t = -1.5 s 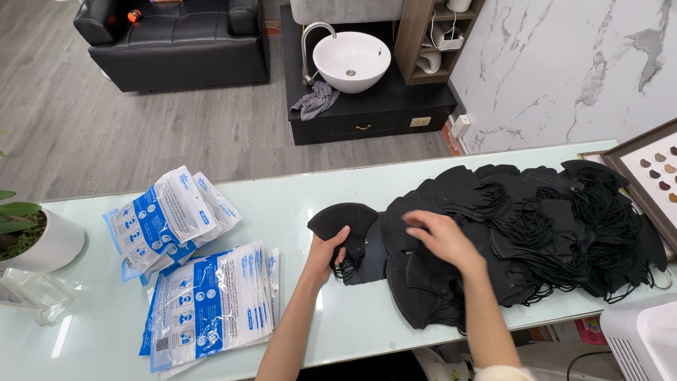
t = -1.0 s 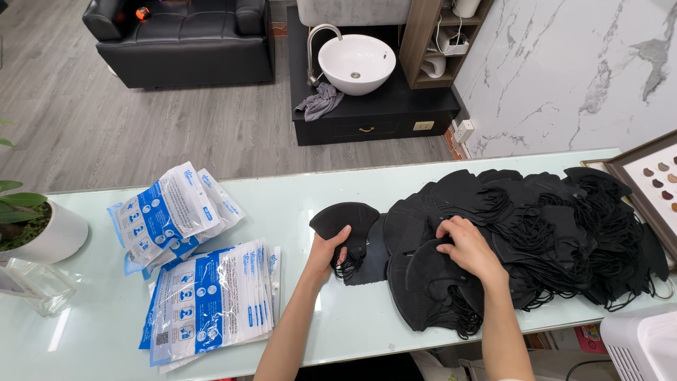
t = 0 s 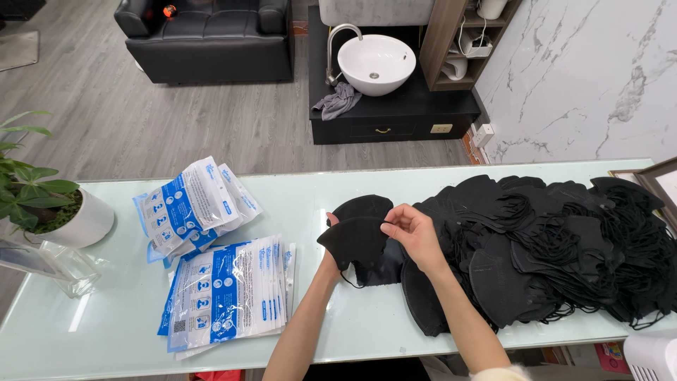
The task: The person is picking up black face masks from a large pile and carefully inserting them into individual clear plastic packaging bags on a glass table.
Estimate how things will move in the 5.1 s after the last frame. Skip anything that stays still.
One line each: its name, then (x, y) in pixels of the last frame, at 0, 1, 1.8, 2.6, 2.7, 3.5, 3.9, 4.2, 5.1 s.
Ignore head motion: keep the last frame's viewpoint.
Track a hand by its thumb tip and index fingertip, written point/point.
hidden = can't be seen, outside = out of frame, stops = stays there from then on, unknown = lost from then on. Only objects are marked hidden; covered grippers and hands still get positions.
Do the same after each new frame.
stack of black face masks: (363, 208) (361, 223) (359, 219) (360, 207) (358, 205) (358, 219) stops
black face mask: (354, 239) (361, 224) hidden hidden hidden hidden hidden hidden hidden
black face mask: hidden (427, 292) (426, 289) (353, 239) (358, 227) (358, 221) hidden hidden hidden
left hand: (332, 208)/(350, 219) (362, 226)/(356, 215) (362, 220)/(359, 213) (336, 201)/(355, 215) (331, 203)/(355, 214) (360, 222)/(359, 217) (350, 211)/(350, 210) (343, 214)/(352, 213) (349, 214)/(357, 212)
right hand: (378, 226)/(385, 221) (393, 218)/(391, 202) (421, 279)/(424, 269) (375, 234)/(378, 228) (379, 223)/(383, 219) (376, 223)/(379, 213) (362, 266)/(364, 264) (380, 273)/(374, 262) (423, 223)/(429, 214)

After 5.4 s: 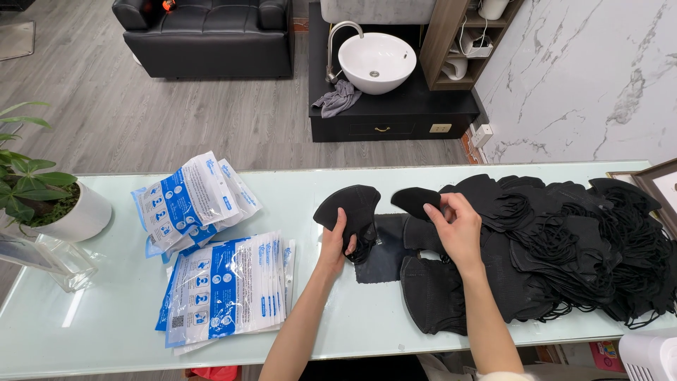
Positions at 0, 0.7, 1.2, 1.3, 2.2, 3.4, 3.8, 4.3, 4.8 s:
stack of black face masks: (349, 210) (359, 206) (360, 215) (358, 212) (354, 213) (362, 203) (364, 215) (365, 221) (357, 216)
black face mask: (418, 202) (357, 221) (360, 217) (358, 214) hidden hidden hidden hidden hidden
black face mask: hidden hidden hidden (433, 220) (425, 224) (358, 227) (369, 220) (366, 223) hidden
left hand: (342, 209)/(352, 206) (320, 208)/(351, 208) (356, 216)/(368, 219) (353, 216)/(359, 212) (349, 214)/(358, 212) (343, 211)/(351, 214) (362, 222)/(361, 212) (369, 228)/(365, 216) (358, 223)/(357, 212)
right hand: (426, 208)/(432, 207) (381, 220)/(379, 216) (381, 220)/(385, 218) (376, 223)/(388, 213) (431, 225)/(445, 207) (377, 227)/(379, 229) (391, 222)/(393, 225) (384, 222)/(391, 200) (444, 215)/(446, 211)

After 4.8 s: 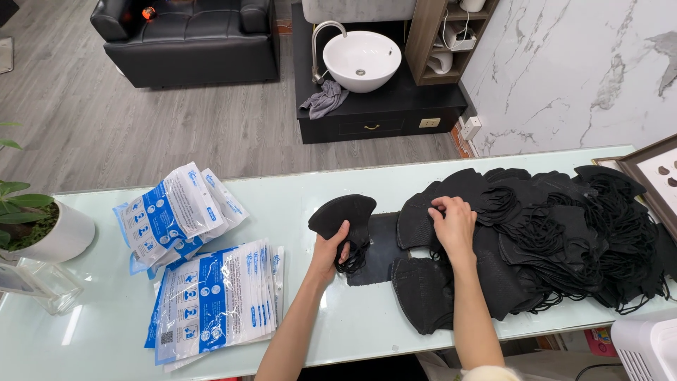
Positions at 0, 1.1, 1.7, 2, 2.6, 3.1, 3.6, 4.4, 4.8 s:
stack of black face masks: (345, 217) (329, 209) (346, 212) (347, 217) (341, 216) (335, 214) (329, 209) (346, 209) (349, 220)
black face mask: (418, 220) (378, 218) (352, 215) (347, 221) hidden hidden hidden hidden hidden
black face mask: hidden hidden hidden (406, 222) (406, 222) (401, 225) (388, 210) (349, 217) (348, 223)
left hand: (346, 223)/(344, 213) (330, 211)/(336, 208) (338, 222)/(347, 212) (355, 224)/(360, 228) (345, 223)/(343, 213) (340, 221)/(334, 210) (327, 213)/(329, 207) (336, 218)/(348, 214) (359, 226)/(360, 222)
right hand: (432, 211)/(433, 206) (394, 219)/(398, 214) (375, 222)/(376, 223) (365, 228)/(370, 230) (396, 209)/(400, 205) (411, 222)/(425, 202) (408, 205)/(416, 208) (371, 213)/(377, 219) (369, 211)/(375, 190)

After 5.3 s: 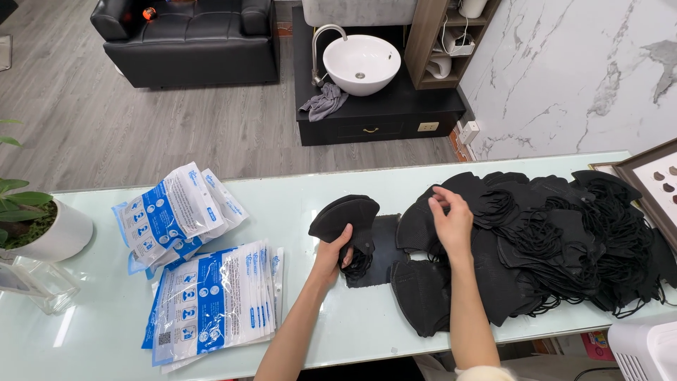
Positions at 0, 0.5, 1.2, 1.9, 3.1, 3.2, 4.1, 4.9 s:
stack of black face masks: (346, 218) (340, 217) (334, 213) (342, 208) (340, 217) (341, 217) (329, 212) (344, 210)
black face mask: (417, 222) (417, 221) (408, 201) (353, 223) hidden hidden hidden hidden
black face mask: hidden hidden hidden (419, 220) (419, 220) (419, 220) (403, 214) (364, 222)
left hand: (349, 226)/(353, 222) (343, 226)/(344, 216) (339, 222)/(338, 212) (307, 217)/(339, 211) (349, 231)/(348, 221) (349, 230)/(348, 220) (340, 221)/(338, 213) (319, 226)/(357, 219)
right hand: (431, 200)/(433, 190) (424, 223)/(439, 205) (418, 200)/(428, 206) (377, 223)/(382, 224) (427, 212)/(443, 203) (421, 219)/(439, 207) (436, 201)/(437, 196) (397, 217)/(396, 212)

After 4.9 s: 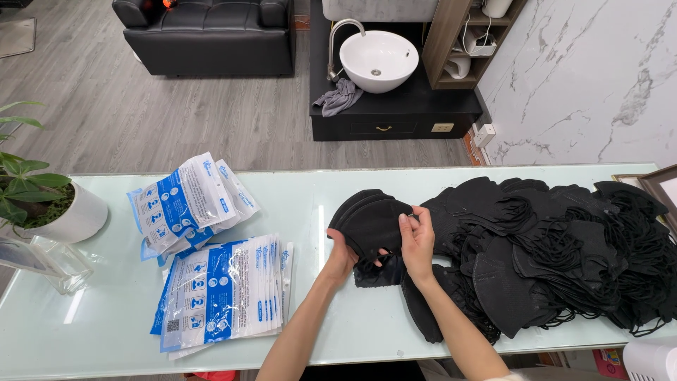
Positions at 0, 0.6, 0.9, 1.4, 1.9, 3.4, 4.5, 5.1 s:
stack of black face masks: (355, 210) (349, 212) (341, 211) (337, 211) (342, 212) (352, 209) (352, 216) (348, 214)
black face mask: (376, 223) (352, 214) hidden hidden hidden hidden hidden hidden
black face mask: hidden (430, 225) (430, 225) (430, 225) (430, 225) (368, 218) hidden hidden
left hand: (330, 225)/(368, 220) (350, 206)/(347, 210) (337, 214)/(345, 216) (328, 212)/(350, 215) (338, 218)/(342, 208) (319, 222)/(355, 210) (365, 232)/(362, 220) (360, 230)/(353, 215)
right hand: (408, 220)/(408, 214) (372, 235)/(380, 225) (375, 242)/(376, 230) (378, 240)/(365, 240) (433, 213)/(437, 206) (389, 222)/(386, 218) (405, 212)/(404, 203) (431, 229)/(443, 213)

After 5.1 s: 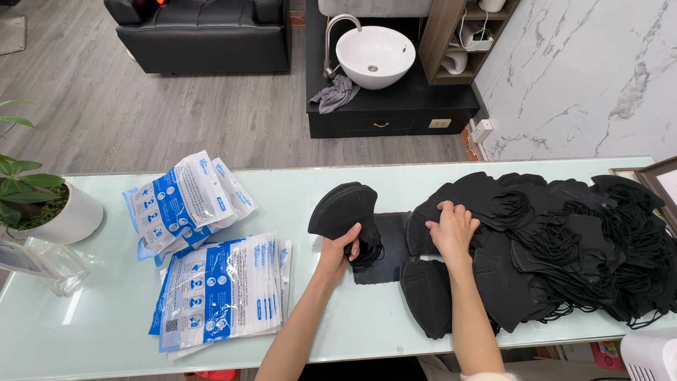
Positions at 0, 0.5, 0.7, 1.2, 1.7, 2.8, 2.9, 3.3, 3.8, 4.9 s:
stack of black face masks: (345, 211) (343, 210) (340, 208) (348, 205) (359, 215) (349, 212) (350, 212) (348, 211) (340, 209) (351, 213)
black face mask: (423, 223) (414, 213) (409, 205) (364, 221) (361, 218) hidden hidden hidden hidden hidden
black face mask: hidden hidden hidden hidden hidden (413, 221) (413, 221) (408, 228) (417, 198) (356, 220)
left hand: (357, 227)/(350, 211) (356, 225)/(350, 211) (348, 219)/(343, 208) (313, 220)/(352, 208) (378, 240)/(363, 222) (359, 225)/(361, 219) (359, 225)/(361, 219) (358, 224)/(358, 215) (352, 219)/(349, 211) (371, 233)/(364, 217)
right hand: (429, 225)/(440, 209) (420, 206)/(428, 205) (425, 201)/(428, 210) (392, 219)/(392, 220) (381, 219)/(401, 195) (419, 222)/(434, 204) (420, 224)/(434, 205) (422, 219)/(430, 207) (441, 196)/(439, 197) (377, 223)/(387, 216)

